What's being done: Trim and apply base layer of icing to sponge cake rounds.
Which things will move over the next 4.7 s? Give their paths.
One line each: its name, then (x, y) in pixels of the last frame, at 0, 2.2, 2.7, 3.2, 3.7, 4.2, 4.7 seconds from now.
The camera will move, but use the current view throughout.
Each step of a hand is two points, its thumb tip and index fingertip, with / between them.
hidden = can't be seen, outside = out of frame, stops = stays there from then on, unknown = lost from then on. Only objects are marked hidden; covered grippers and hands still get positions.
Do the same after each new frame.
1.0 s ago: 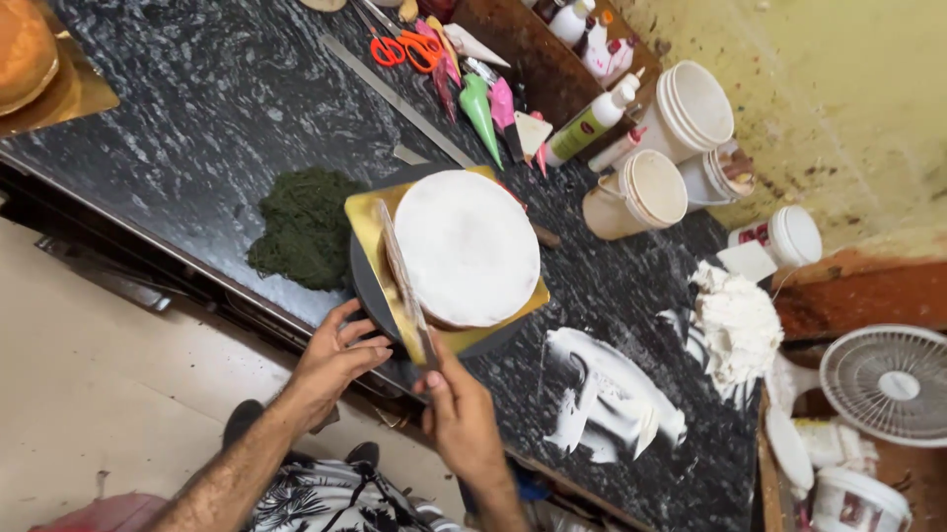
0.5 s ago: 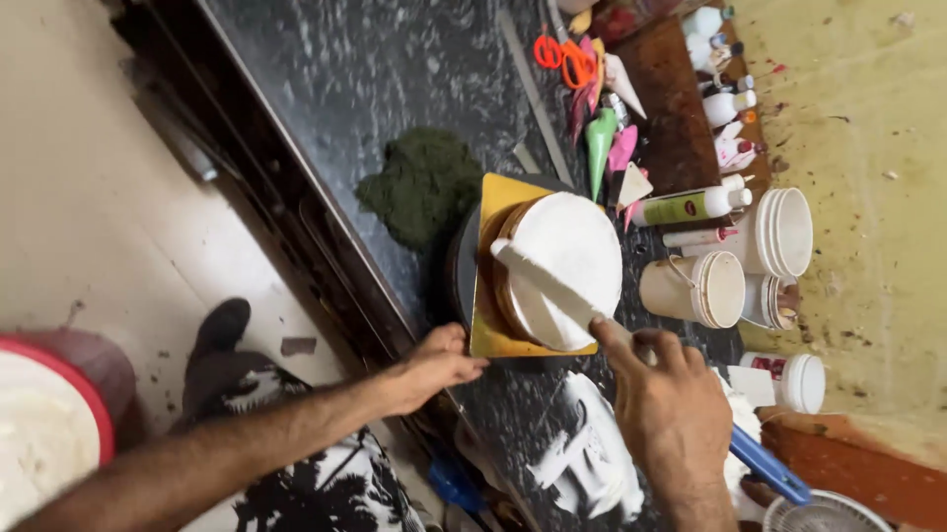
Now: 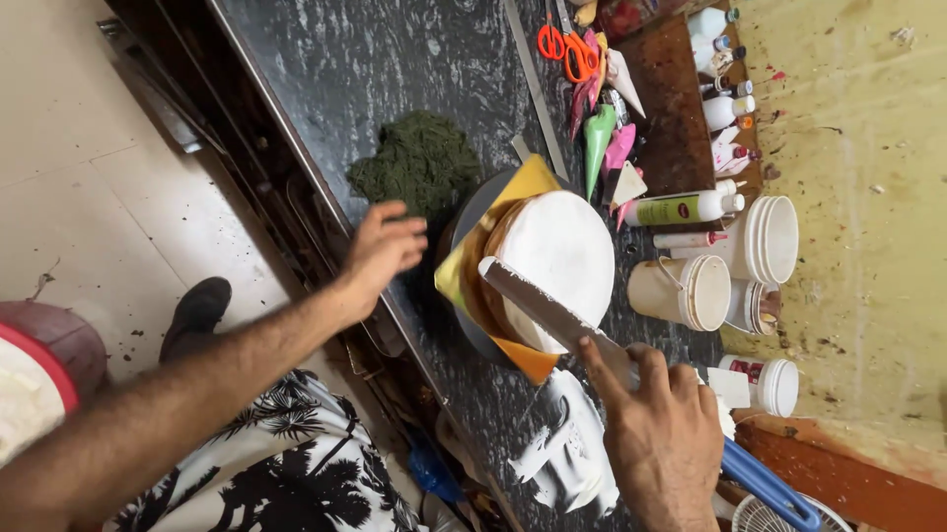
blue-handled icing spatula: (629, 372) (543, 497) (480, 495) outside (530, 516) (519, 509) (613, 394)
white-iced sponge cake on gold board: (542, 272) outside hidden hidden hidden (496, 60) (496, 60)
golden sponge cake on gold board: hidden hidden hidden (481, 224) (534, 268) (559, 279) (571, 300)
left hand: (414, 247)/(404, 209) (283, 49)/(295, 46) unknown
right hand: (638, 404)/(586, 343) (526, 505)/(530, 498) outside outside outside/(536, 522) (515, 529)/(528, 505) (587, 421)/(600, 382)

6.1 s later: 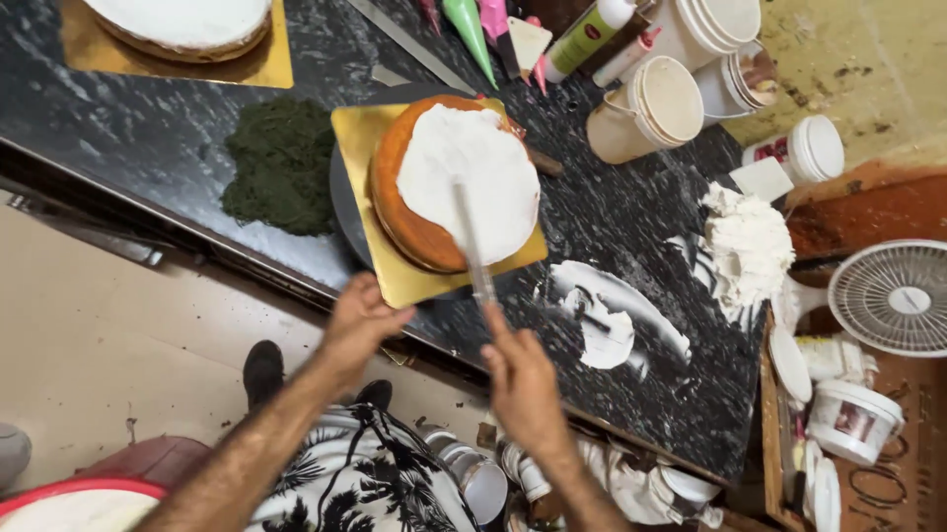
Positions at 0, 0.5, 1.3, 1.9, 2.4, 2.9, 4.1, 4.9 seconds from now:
blue-handled icing spatula: (481, 281) (472, 286) (535, 264) (490, 291) (484, 286) (536, 275) (570, 353) (517, 125)
golden sponge cake on gold board: (453, 186) (449, 176) (433, 172) (433, 186) (435, 184) (434, 188) (486, 198) (434, 195)
round dark grey cake turntable: (429, 197) (421, 194) (413, 195) (412, 203) (408, 195) (414, 208) (465, 209) (427, 208)
left hand: (406, 314)/(390, 276) (393, 307)/(371, 269) (358, 293)/(337, 245) (388, 320)/(355, 277) (372, 343)/(361, 285) (286, 172)/(298, 175) (436, 297)/(407, 278) (371, 274)/(389, 280)
right hand: (490, 345)/(493, 299) (482, 345)/(483, 297) (530, 316)/(534, 271) (496, 356)/(497, 307) (489, 353)/(493, 303) (542, 313)/(545, 273) (572, 404)/(579, 375) (533, 141)/(464, 146)

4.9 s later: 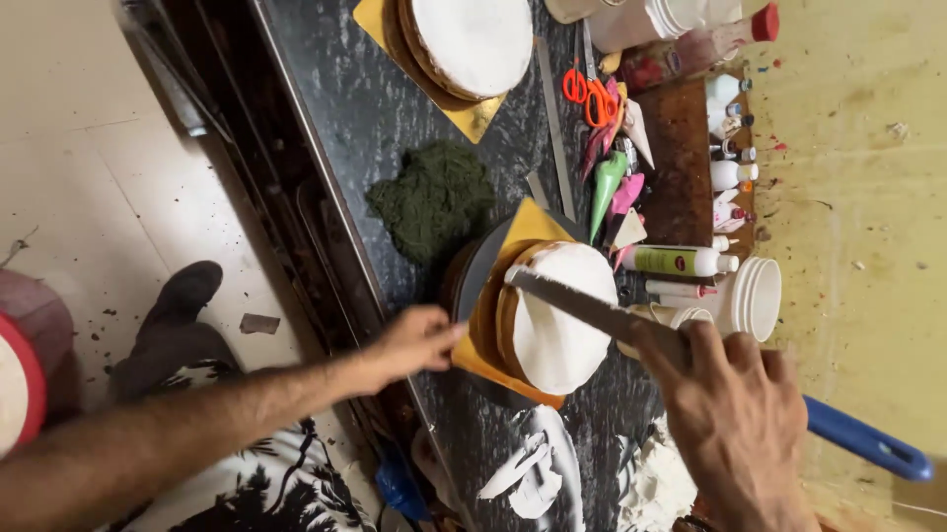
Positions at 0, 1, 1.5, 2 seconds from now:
blue-handled icing spatula: (688, 352) (674, 430) (527, 516) (518, 496)
golden sponge cake on gold board: (550, 315) (547, 295) (546, 297) (551, 306)
left hand: (457, 323)/(457, 335) (428, 256)/(427, 265) (450, 276)/(452, 287) (446, 350)/(438, 308)
right hand: (691, 371)/(635, 325) (652, 460)/(619, 392) outside/(524, 513) (496, 520)/(513, 492)

